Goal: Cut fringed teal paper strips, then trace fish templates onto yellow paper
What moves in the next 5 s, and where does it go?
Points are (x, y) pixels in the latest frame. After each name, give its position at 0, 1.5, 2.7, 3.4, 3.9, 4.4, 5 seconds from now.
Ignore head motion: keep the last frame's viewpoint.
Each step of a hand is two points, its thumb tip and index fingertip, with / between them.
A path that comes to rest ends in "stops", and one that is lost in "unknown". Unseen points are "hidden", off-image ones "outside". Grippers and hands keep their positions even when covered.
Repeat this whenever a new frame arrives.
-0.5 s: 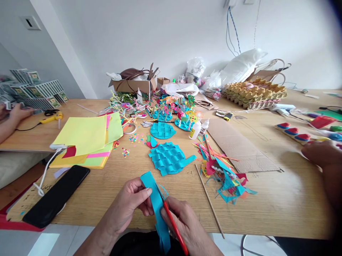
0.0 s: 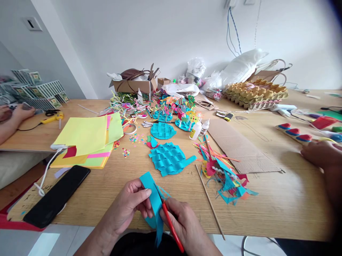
stack of teal paper strips: (157, 203) (157, 206) (158, 212) (157, 209) (128, 216) (126, 201) (125, 186)
red-handled scissors: (168, 218) (169, 217) (168, 213) (168, 211) (207, 212) (220, 208) (220, 200)
left hand: (155, 190)/(150, 199) (159, 197)/(157, 205) (158, 199)/(157, 206) (158, 199)/(154, 206) (132, 207)/(122, 214) unknown
right hand: (160, 207)/(159, 219) (157, 207)/(159, 222) (157, 204)/(159, 219) (159, 201)/(162, 219) (201, 209)/(209, 218) (226, 208)/(227, 216) (146, 193)/(143, 198)

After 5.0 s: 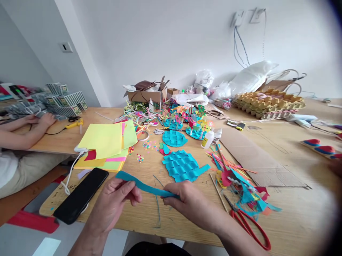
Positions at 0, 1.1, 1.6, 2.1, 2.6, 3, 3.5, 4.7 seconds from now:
stack of teal paper strips: (148, 188) (122, 190) (124, 191) (125, 189) (125, 189) (125, 188) (125, 189) (136, 192)
left hand: (139, 183)/(136, 192) (107, 200)/(109, 197) (108, 199)/(110, 200) (109, 199)/(111, 200) (111, 199)/(111, 199) (108, 198)/(110, 203) (108, 199)/(110, 201) (116, 232)/(132, 221)
right hand: (166, 198)/(163, 202) (140, 179)/(140, 178) (141, 176)/(141, 177) (142, 177)/(141, 177) (141, 178)/(141, 177) (141, 176)/(142, 178) (141, 176)/(141, 178) (148, 156)/(145, 152)

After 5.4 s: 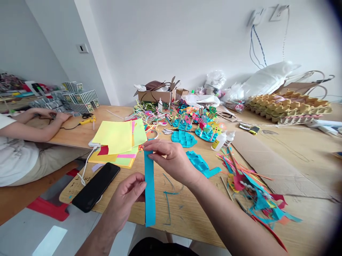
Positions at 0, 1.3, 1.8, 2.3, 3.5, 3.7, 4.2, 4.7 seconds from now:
stack of teal paper strips: (150, 187) (142, 168) (123, 171) (121, 176) (124, 176) (124, 177) (126, 179) (129, 180)
left hand: (147, 181)/(149, 184) (150, 173)/(149, 179) (130, 176)/(126, 179) (127, 182)/(122, 182) (130, 181)/(127, 181) (128, 182)/(125, 182) (130, 183)/(127, 183) (132, 182)/(130, 183)
right hand: (151, 155)/(143, 153) (170, 192)/(168, 203) (184, 187)/(177, 186) (176, 164)/(174, 167) (177, 192)/(174, 193) (175, 188)/(173, 181) (163, 181)/(168, 176) (172, 233)/(170, 197)

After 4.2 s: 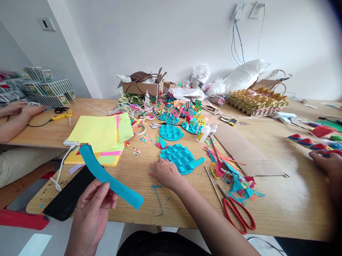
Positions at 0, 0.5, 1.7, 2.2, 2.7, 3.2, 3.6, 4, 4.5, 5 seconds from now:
stack of teal paper strips: (107, 180) (112, 180) (113, 180) (112, 180) (109, 182) (108, 182) (109, 184) (110, 183) (112, 182) (118, 182)
thin teal paper trimmings: (157, 192) (158, 193) (156, 180) (153, 177) (154, 185) (153, 184) (153, 184) (155, 186) (157, 192) (162, 194)
left hand: (112, 183)/(109, 183) (115, 182)/(113, 183) (117, 183)/(113, 185) (115, 183)/(113, 185) (111, 185)/(109, 185) (110, 186)/(109, 187) (110, 186)/(109, 187) (112, 186)/(110, 186) (114, 187)/(112, 188) (120, 185)/(117, 187)
right hand: (151, 175)/(155, 170) (160, 225)/(158, 190) (163, 184)/(161, 184) (159, 180)/(157, 181) (161, 188)/(156, 179) (158, 179)/(156, 181) (156, 178)/(152, 180) (160, 185)/(158, 184) (160, 185)/(160, 188) (165, 187)/(165, 190)

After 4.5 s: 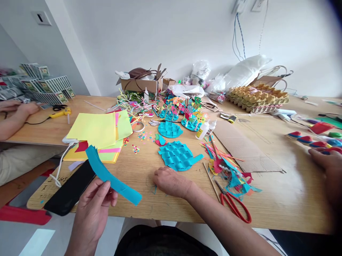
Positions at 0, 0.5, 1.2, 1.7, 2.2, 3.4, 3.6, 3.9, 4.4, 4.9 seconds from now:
stack of teal paper strips: (110, 178) (116, 178) (117, 179) (116, 179) (119, 178) (137, 170) (144, 169) (145, 169) (152, 168) (156, 170)
thin teal paper trimmings: (156, 188) (161, 190) (162, 198) (163, 199) (161, 196) hidden hidden hidden hidden hidden
left hand: (112, 183)/(111, 184) (118, 182)/(115, 183) (119, 181)/(117, 182) (118, 183)/(116, 183) (121, 181)/(118, 182) (138, 171)/(136, 178) (146, 171)/(144, 179) (149, 172)/(148, 181) (157, 171)/(156, 180) (160, 173)/(159, 180)
right hand: (158, 181)/(158, 184) (163, 183)/(163, 186) (172, 196)/(164, 193) (168, 197)/(170, 194) (169, 193)/(169, 197) (219, 175)/(215, 172) (164, 188)/(163, 177) (158, 180)/(157, 190) (188, 174)/(185, 181) (177, 176)/(177, 182)

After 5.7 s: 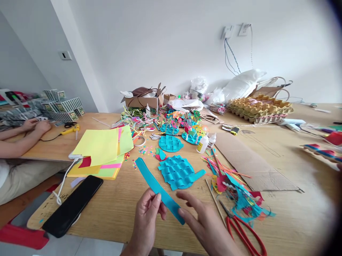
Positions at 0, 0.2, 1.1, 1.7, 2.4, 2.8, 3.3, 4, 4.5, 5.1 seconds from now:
stack of teal paper strips: (158, 191) (153, 188) (154, 193) (154, 204) (155, 203) (156, 204) (152, 193) (154, 197) (159, 203) (158, 203)
left hand: (161, 194)/(162, 203) (158, 196)/(159, 207) (131, 186)/(133, 181) (132, 199)/(139, 194) (135, 197)/(141, 198) (136, 197)/(139, 200) (136, 183)/(134, 179) (137, 194)/(138, 195) (135, 197)/(140, 197) (136, 198)/(141, 198)
right hand: (178, 208)/(174, 196) (166, 206)/(166, 222) (177, 206)/(176, 213) (176, 212)/(175, 213) (176, 210)/(174, 213) (179, 210)/(177, 214) (175, 210)/(177, 219) (179, 206)/(176, 211) (184, 215)/(180, 212) (186, 214)/(182, 214)

